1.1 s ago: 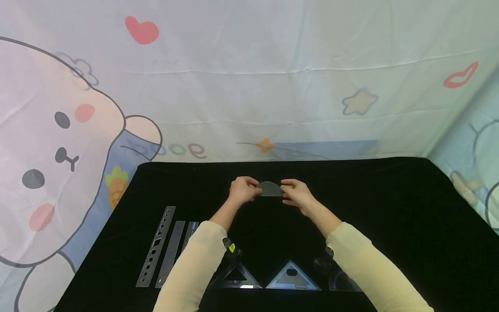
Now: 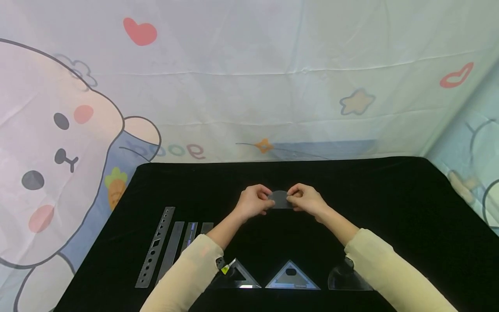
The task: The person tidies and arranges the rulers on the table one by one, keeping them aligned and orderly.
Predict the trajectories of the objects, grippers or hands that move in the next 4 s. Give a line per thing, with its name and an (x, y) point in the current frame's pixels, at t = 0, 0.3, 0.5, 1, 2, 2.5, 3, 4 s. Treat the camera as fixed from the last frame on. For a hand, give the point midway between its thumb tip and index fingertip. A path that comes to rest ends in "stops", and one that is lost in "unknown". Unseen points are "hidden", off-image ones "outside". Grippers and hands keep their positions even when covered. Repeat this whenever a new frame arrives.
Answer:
frosted semicircular protractor: (280, 200) (285, 208) (290, 212) (303, 223) (342, 239) (360, 251) (382, 260) (396, 276)
left hand: (270, 196) (275, 200) (279, 203) (291, 213) (326, 229) (342, 239) (363, 247) (378, 262)
right hand: (284, 194) (290, 200) (294, 203) (306, 213) (341, 227) (357, 237) (378, 246) (394, 261)

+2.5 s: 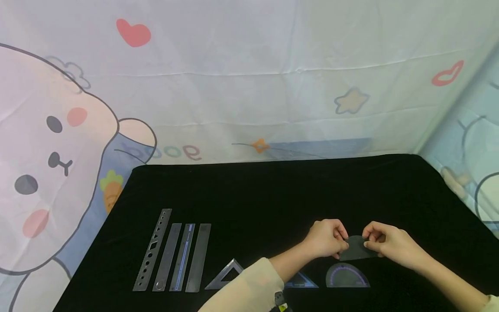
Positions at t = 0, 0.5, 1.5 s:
frosted semicircular protractor: (356, 249) (379, 257) (392, 272)
left hand: (339, 237) (360, 244) (374, 259)
right hand: (354, 235) (374, 243) (390, 258)

